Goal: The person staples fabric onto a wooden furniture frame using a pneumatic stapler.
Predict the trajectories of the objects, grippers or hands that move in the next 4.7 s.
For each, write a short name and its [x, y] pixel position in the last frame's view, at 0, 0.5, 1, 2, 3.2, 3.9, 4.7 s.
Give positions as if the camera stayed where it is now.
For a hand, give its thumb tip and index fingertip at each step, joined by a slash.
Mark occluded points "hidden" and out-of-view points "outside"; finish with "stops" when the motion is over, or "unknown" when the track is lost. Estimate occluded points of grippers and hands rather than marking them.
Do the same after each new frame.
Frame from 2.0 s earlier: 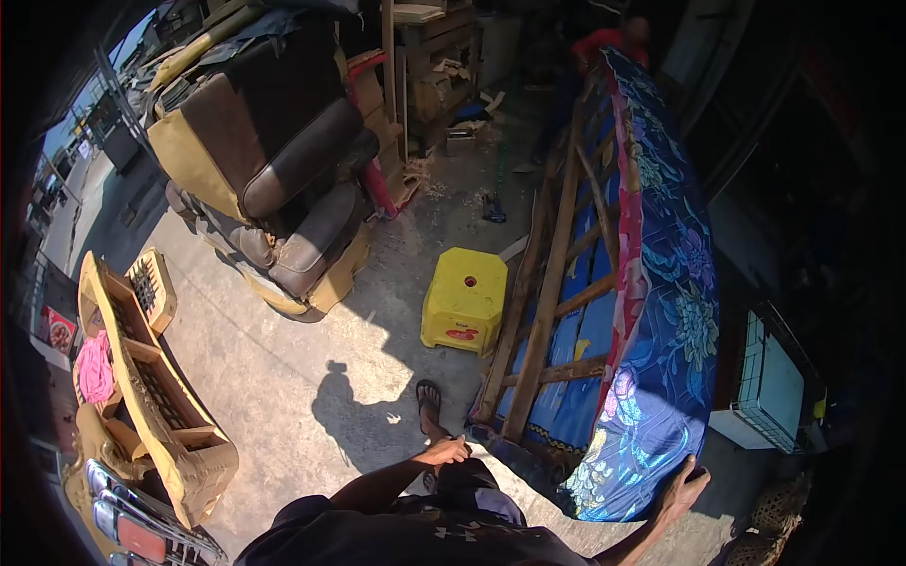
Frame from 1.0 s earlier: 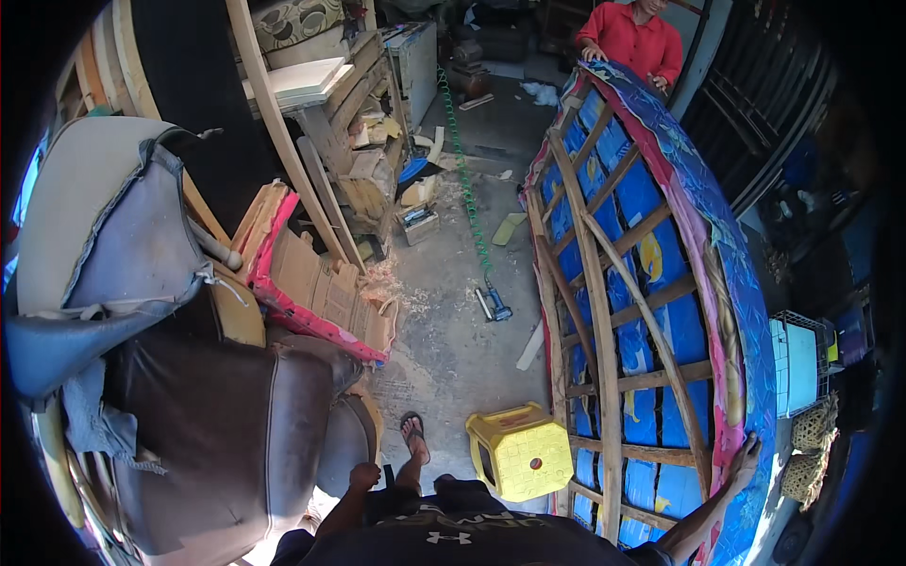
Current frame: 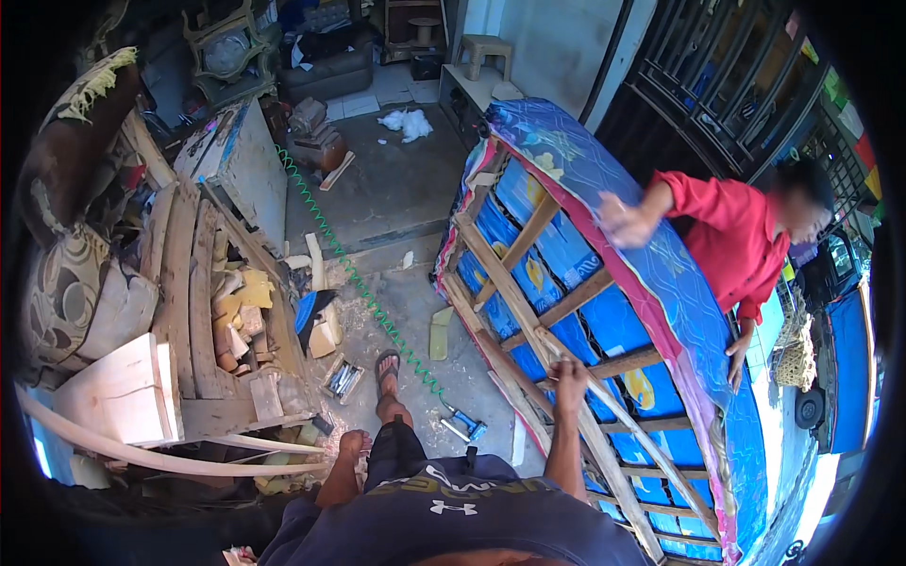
wooden bed frame with blue floral fabric: [623, 333] [623, 333] [585, 304] [630, 290] [589, 266] [642, 311] [575, 213]
left hand: [361, 433]/[369, 436] [294, 326]/[298, 328] [450, 129]/[453, 138] [541, 110]/[542, 119] [531, 96]/[535, 105] [535, 105]/[538, 116] [549, 98]/[539, 105]
right hand: [565, 357]/[560, 357] [467, 196]/[459, 209] [465, 267]/[455, 269] [471, 251]/[469, 255] [437, 296]/[423, 299] [468, 283]/[464, 279] [480, 248]/[475, 265]

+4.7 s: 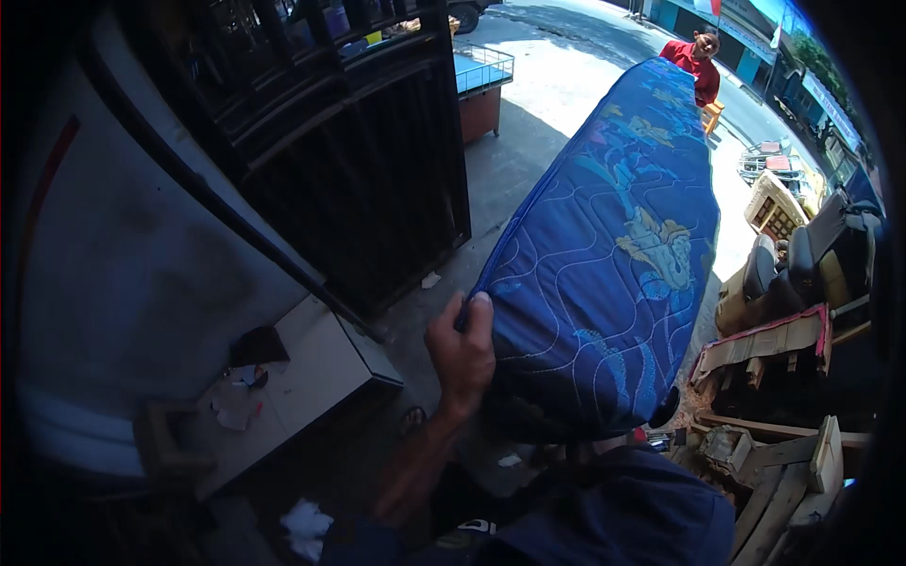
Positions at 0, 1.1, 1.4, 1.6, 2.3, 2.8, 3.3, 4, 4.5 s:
wooden bed frame with blue floral fabric: [623, 241] [538, 268] [541, 279] [563, 254] [519, 211] [519, 211] [509, 213] [539, 217] [563, 191]
left hand: [480, 293]/[482, 318] [223, 419]/[250, 406] [191, 435]/[215, 415] [218, 471]/[229, 447] [732, 329]/[732, 311] [714, 198]/[709, 177] [665, 150]/[656, 134] [685, 174]/[679, 168] [670, 161]/[662, 133]
right hand: [576, 362]/[567, 366] [500, 456]/[503, 450] [642, 412]/[639, 406] [653, 494]/[648, 498] [679, 350]/[678, 343] [698, 171]/[702, 150] [665, 132]/[659, 123] [672, 165]/[671, 157] [668, 174]/[668, 164]

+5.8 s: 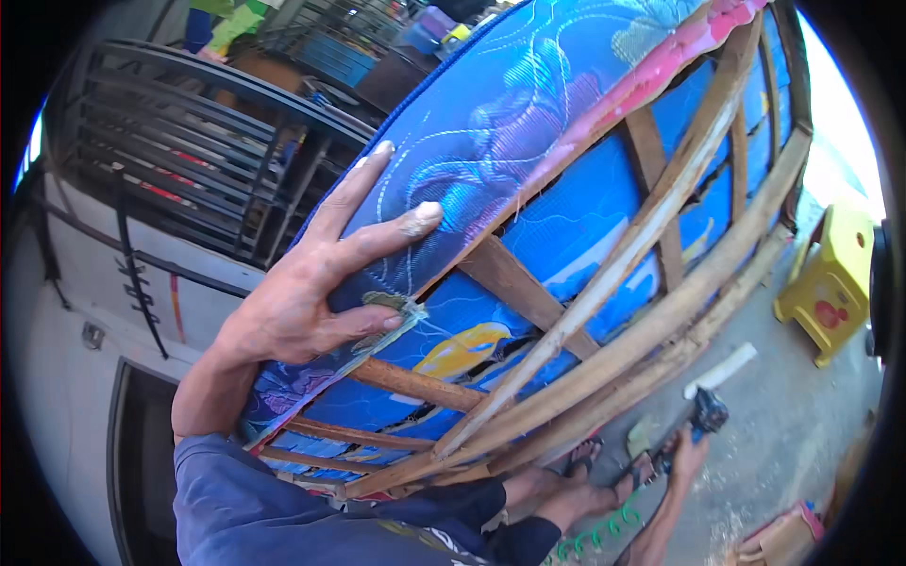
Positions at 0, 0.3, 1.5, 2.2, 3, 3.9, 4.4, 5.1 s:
wooden bed frame with blue floral fabric: [524, 241] [527, 262] [347, 293] [353, 312] [393, 309] [323, 347] [361, 356] [311, 340]
blue pneumatic stapler: [704, 417] [564, 421] [530, 443] [436, 285] [356, 423] [365, 416] [338, 445] [327, 454]
left hand: [389, 324]/[421, 216] [401, 313]/[444, 232] [360, 492]/[358, 447] [356, 436]/[356, 408] [363, 411]/[366, 381] [299, 397]/[306, 347] [322, 408]/[323, 384] [276, 360]/[293, 336]
right hand: [685, 430]/[686, 430] [553, 439]/[566, 418] [544, 475]/[567, 438] [483, 333]/[509, 294] [418, 443]/[430, 424] [412, 423]/[430, 415] [386, 452]/[397, 440] [372, 456]/[384, 440]

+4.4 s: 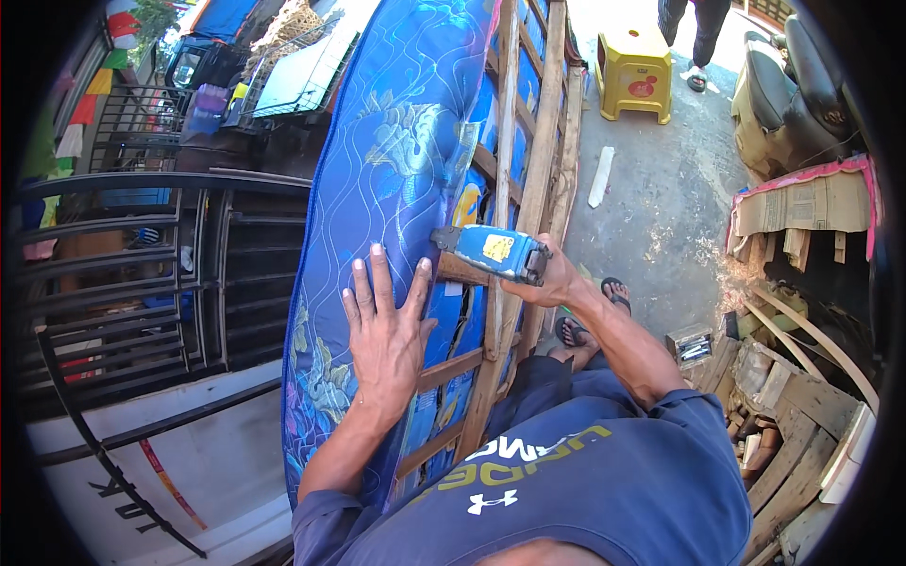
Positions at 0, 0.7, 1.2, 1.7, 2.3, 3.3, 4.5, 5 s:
wooden bed frame with blue floral fabric: [446, 205] [409, 215] [410, 242] [437, 240] [429, 239] [405, 249] [382, 310] [400, 297]
blue pneumatic stapler: [495, 252] [498, 265] [501, 282] [492, 302] [489, 312] [471, 306] [462, 388] [467, 379]
left hand: [424, 319]/[429, 261] [369, 290]/[370, 256] [376, 324]/[362, 276] [424, 382]/[414, 332] [416, 375]/[418, 358] [271, 314]/[271, 305] [404, 404]/[364, 369] [275, 375]/[276, 358]
right hand: [502, 281]/[499, 267] [496, 297]/[492, 277] [489, 309]/[485, 288] [498, 334]/[495, 318] [494, 342]/[493, 327] [474, 341]/[470, 322] [468, 408]/[461, 390] [469, 405]/[466, 391]

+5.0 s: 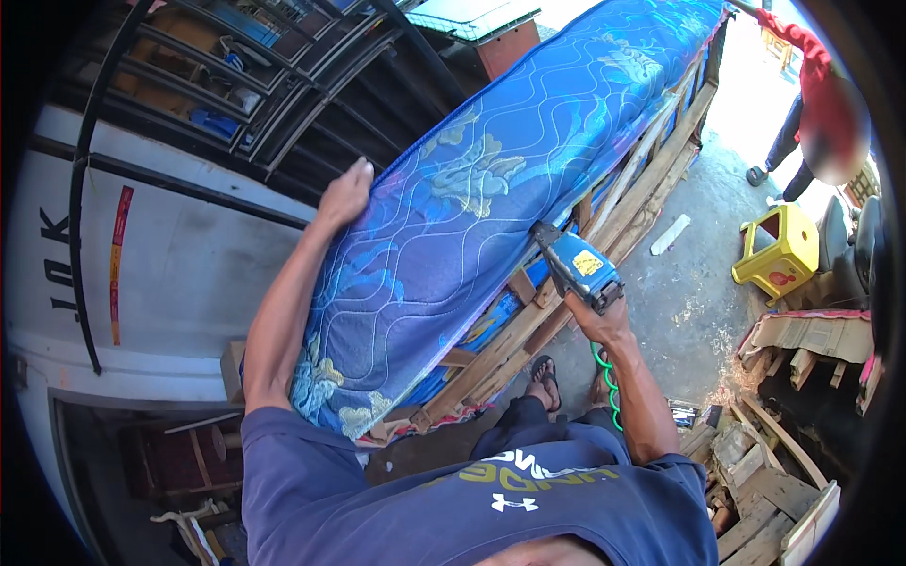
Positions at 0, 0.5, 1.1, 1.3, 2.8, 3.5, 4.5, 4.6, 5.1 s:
wooden bed frame with blue floral fabric: [552, 170] [544, 185] [564, 193] [566, 186] [502, 255] [508, 248] [503, 248] [488, 257] [472, 275]
blue pneumatic stapler: [579, 265] [586, 268] [532, 300] [518, 323] [523, 307] [465, 380] [516, 321] [490, 345] [486, 350]
left hand: [374, 164]/[375, 160] [471, 293]/[477, 230] [464, 300]/[484, 237] [465, 301]/[485, 238] [418, 363]/[417, 349] [415, 370]/[413, 359] [392, 390]/[399, 371] [371, 402]/[374, 378] [388, 417]/[383, 399]
right hand: [566, 293]/[568, 279] [566, 288]/[569, 271] [521, 334]/[526, 318] [507, 347]/[514, 327] [509, 336]/[516, 323] [462, 404]/[463, 377] [500, 354]/[503, 350] [485, 369]/[489, 364] [472, 380]/[477, 375]

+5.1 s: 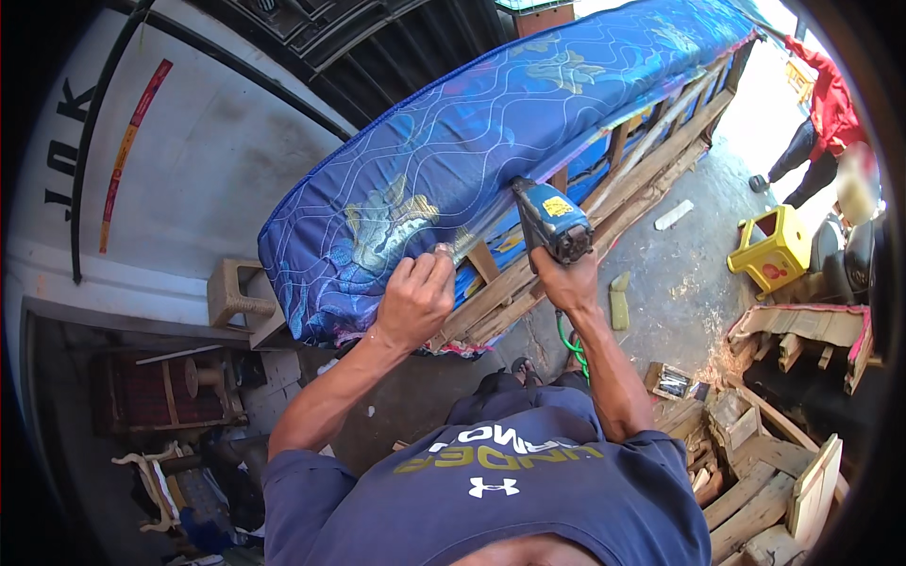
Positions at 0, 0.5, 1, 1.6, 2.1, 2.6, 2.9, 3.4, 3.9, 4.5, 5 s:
wooden bed frame with blue floral fabric: [559, 134] [556, 132] [505, 146] [508, 165] [468, 184] [465, 197] [466, 193] [451, 202] [479, 183] [428, 211] [417, 218]
blue pneumatic stapler: [552, 219] [502, 250] [497, 259] [466, 289] [457, 293] [457, 299] [430, 324] [427, 320] [431, 316] [416, 345] [421, 338]
left hand: [443, 283]/[443, 259] [444, 269]/[440, 251] [385, 305]/[384, 283] [405, 303]/[399, 289] [364, 333]/[356, 319] [373, 324]/[374, 325] [374, 326]/[374, 327] [369, 336]/[362, 318] [312, 201]/[310, 178] [357, 312]/[350, 250] [356, 319]/[346, 258]
right hand: [536, 249]/[538, 247] [490, 279]/[494, 271] [478, 290]/[480, 278] [452, 316]/[455, 312] [443, 321]/[450, 317] [445, 333]/[450, 329] [424, 346]/[425, 338] [425, 346]/[422, 325] [427, 342]/[430, 338] [434, 364]/[410, 317] [444, 349]/[405, 312]

